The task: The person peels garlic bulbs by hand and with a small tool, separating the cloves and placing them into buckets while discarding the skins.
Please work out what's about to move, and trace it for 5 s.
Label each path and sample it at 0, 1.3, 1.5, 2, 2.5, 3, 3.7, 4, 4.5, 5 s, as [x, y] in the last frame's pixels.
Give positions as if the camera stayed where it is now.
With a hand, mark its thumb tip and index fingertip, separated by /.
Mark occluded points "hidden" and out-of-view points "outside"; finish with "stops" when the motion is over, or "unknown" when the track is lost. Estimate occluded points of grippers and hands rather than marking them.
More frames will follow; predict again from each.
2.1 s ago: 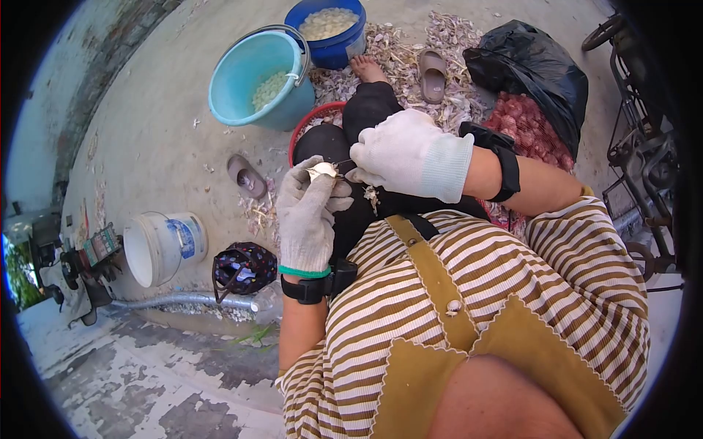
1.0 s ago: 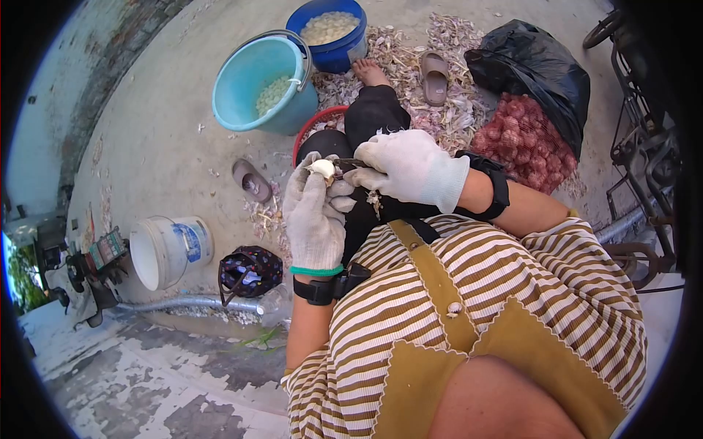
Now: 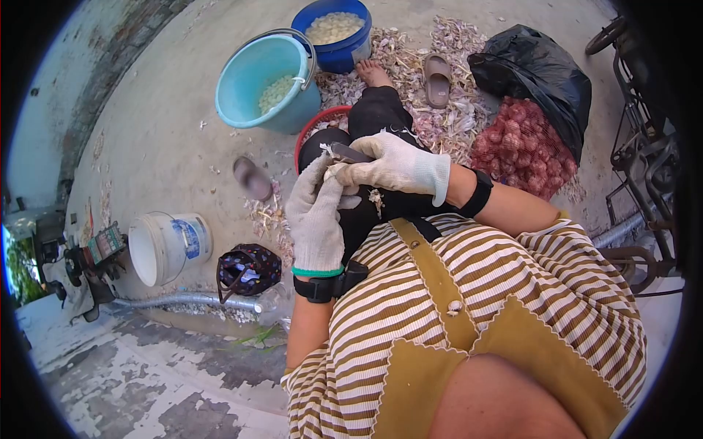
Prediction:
small metal peeling tool: [350, 154] [371, 146] [360, 134] [375, 159] [362, 164] [352, 156] [350, 166] [347, 168] [347, 174] [364, 137]
white garlic clove: [335, 170] [355, 183] [341, 168] [356, 148] [340, 169] [315, 177] [327, 180] [333, 181] [332, 182] [317, 181]
pinkish garlic clove: hidden [341, 214] [337, 205] [331, 213] [324, 205] [317, 199] [325, 202] [333, 202] [331, 203] [318, 202]
left hand: [334, 177]/[329, 156] [330, 180]/[342, 182] [321, 171]/[336, 176] [322, 183]/[332, 183] [348, 169]/[347, 155] [303, 172]/[318, 168] [317, 172]/[327, 173] [322, 172]/[331, 175] [322, 173]/[333, 175] [305, 177]/[320, 171]
right hand: [335, 177]/[341, 180] [352, 180]/[357, 186] [347, 162]/[346, 172] [354, 126]/[349, 162] [339, 151]/[347, 186] [350, 162]/[367, 160] [358, 179]/[373, 163] [360, 180]/[368, 162] [368, 182]/[366, 167] [363, 150]/[379, 142]

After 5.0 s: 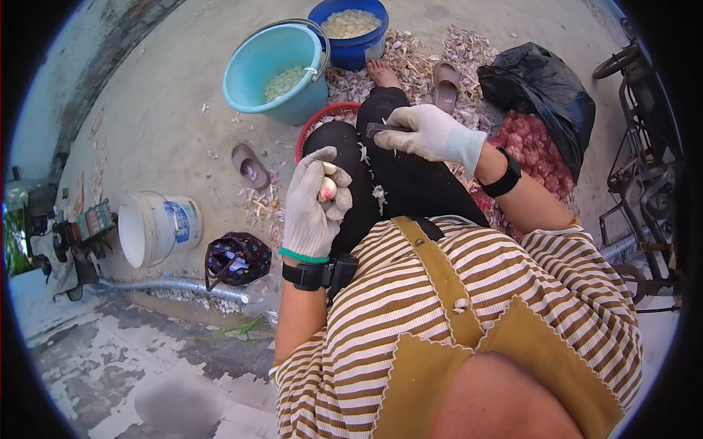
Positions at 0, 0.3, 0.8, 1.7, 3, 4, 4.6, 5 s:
small metal peeling tool: [379, 130] [351, 174] [367, 154] [364, 176] [365, 176] [354, 156] [366, 129] [362, 134]
white garlic clove: [328, 168] [334, 159] [337, 164] hidden [354, 176] [338, 155] [336, 163] [340, 150]
pinkish garlic clove: [327, 189] [333, 184] [342, 178] hidden hidden hidden [341, 184] [339, 178]
left hand: [317, 163]/[333, 158] [322, 155]/[329, 152] [323, 159]/[334, 157] [345, 161]/[353, 158] [345, 168]/[356, 164] [324, 151]/[335, 146] [323, 156]/[343, 150] [340, 155]/[344, 146]
right hand: [378, 142]/[392, 137] [349, 191]/[347, 162] [355, 170]/[360, 167] [388, 185]/[392, 168] [375, 189]/[384, 179] [366, 170]/[383, 162] [374, 135]/[393, 132] [350, 147]/[356, 169]

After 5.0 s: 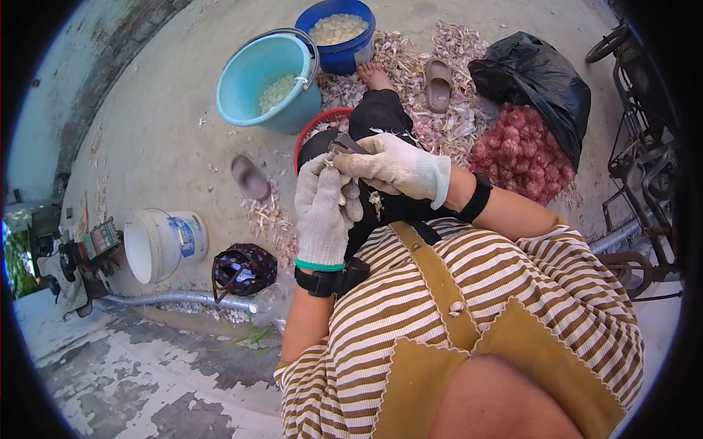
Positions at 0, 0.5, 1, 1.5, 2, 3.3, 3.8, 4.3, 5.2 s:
small metal peeling tool: [349, 146] [350, 151] [356, 138] [358, 167] [355, 149] [349, 172] [348, 178] [354, 183] [359, 177]
white garlic clove: [330, 162] [328, 178] [327, 194] hidden hidden hidden hidden [324, 200] [343, 182]
pinkish garlic clove: [330, 191] [328, 183] [325, 176] [335, 176] [346, 177] [332, 171] [331, 176] [317, 178] hidden
left hand: [330, 168]/[334, 158] [325, 163]/[330, 153] [309, 165]/[319, 160] [327, 173]/[340, 171] [345, 186]/[345, 163] [330, 171]/[327, 157] [320, 175]/[333, 161] [305, 172]/[315, 159] [351, 192]/[342, 170]
right hand: [338, 160]/[346, 181] [333, 173]/[339, 176] [340, 165]/[346, 169] [351, 198]/[356, 189] [353, 177]/[358, 187] [355, 175]/[366, 191] [358, 179]/[363, 190] [370, 188]/[384, 184] [373, 179]/[390, 169]

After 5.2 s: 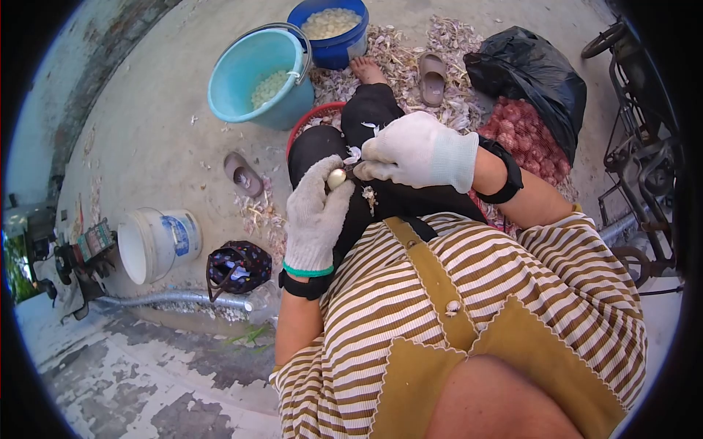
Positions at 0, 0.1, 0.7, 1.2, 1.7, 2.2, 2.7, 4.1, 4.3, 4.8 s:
small metal peeling tool: [353, 171] [351, 170] [360, 165] [364, 171] [353, 163] [354, 164] [354, 138] [356, 118] [359, 121] [351, 123]
white garlic clove: [336, 177] [333, 177] [340, 174] [343, 183] [318, 176] [326, 179] [315, 177] [321, 200] [332, 199] [325, 195]
pinkish garlic clove: hidden hidden hidden hidden [324, 208] [329, 210] [323, 205] [350, 154] [344, 161] [324, 170]
left hand: [345, 186]/[335, 164] [348, 187]/[339, 167] [341, 184]/[337, 157] [349, 198]/[347, 165] [312, 173]/[326, 156] [318, 177]/[331, 159] [310, 174]/[319, 161] [303, 169]/[321, 161] [320, 164]/[340, 154] [312, 166]/[323, 153]
right hand: [367, 173]/[384, 163] [367, 171]/[384, 161] [373, 173]/[395, 161] [378, 172]/[392, 165] [362, 167]/[380, 167] [364, 177]/[386, 165] [366, 143]/[383, 139] [354, 141]/[357, 156] [346, 144]/[355, 156] [344, 126]/[346, 151]

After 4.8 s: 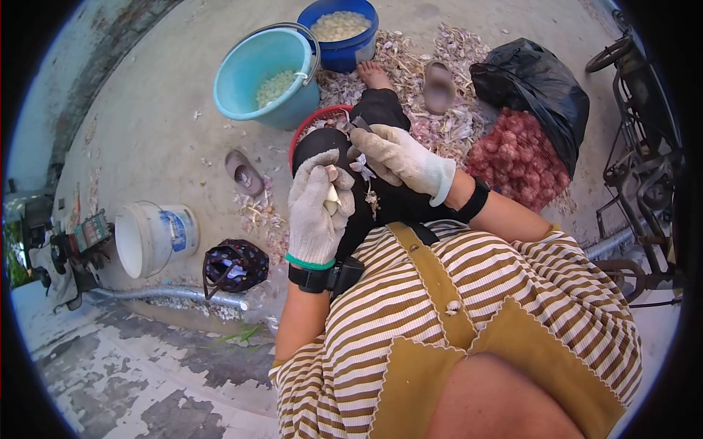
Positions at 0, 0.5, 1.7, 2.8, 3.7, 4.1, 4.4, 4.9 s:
small metal peeling tool: [361, 127] [360, 176] [367, 170] [374, 176] [375, 179] [373, 169] [368, 180] [375, 188]
white garlic clove: [332, 198] [343, 205] hidden [335, 218] hidden hidden hidden hidden
pinkish garlic clove: [332, 172] [347, 182] [346, 175] [337, 178] [355, 186] [346, 180] [354, 187] [360, 192]
left hand: [320, 168]/[332, 155] [338, 175]/[350, 164] [350, 183]/[341, 158] [343, 184]/[348, 161] [356, 199]/[364, 168] [346, 185]/[348, 162] [350, 197]/[351, 169] [353, 200]/[356, 178]
right hand: [354, 130]/[354, 155] [371, 187]/[376, 184] [377, 172]/[386, 181] [386, 178]/[398, 195] [388, 181]/[399, 180] [389, 175]/[407, 170] [378, 182]/[405, 176] [391, 188]/[400, 183]

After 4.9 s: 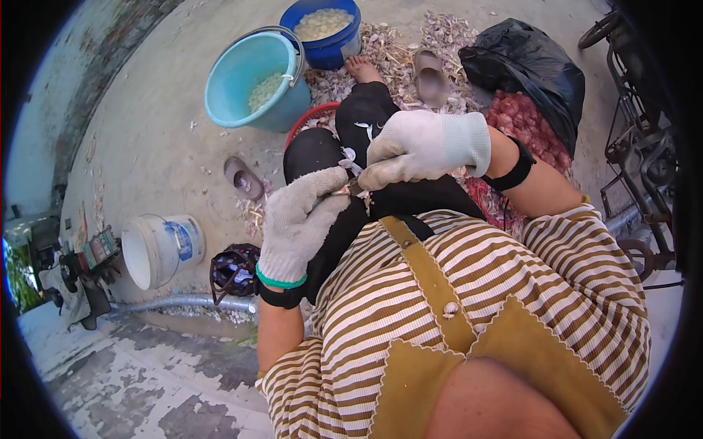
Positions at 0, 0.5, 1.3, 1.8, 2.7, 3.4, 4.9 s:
small metal peeling tool: [356, 185] [350, 171] [347, 171] [338, 169] [347, 168] [344, 173] [341, 174]
white garlic clove: hidden hidden hidden [319, 219] hidden [327, 204] [329, 210]
pinkish garlic clove: [343, 190] [334, 175] [320, 179] [320, 186] [325, 173] [330, 180] [320, 178]
left hand: [336, 199]/[337, 177] [328, 175]/[334, 156] [314, 180]/[315, 161] [313, 187]/[322, 163] [327, 180]/[320, 160] [317, 176]/[327, 164] [314, 178]/[326, 169]
right hand: [371, 184]/[383, 178] [361, 170]/[374, 177] [366, 182]/[373, 165] [360, 170]/[367, 164] [357, 174]/[376, 168] [367, 175]/[373, 167] [357, 181]/[372, 172]

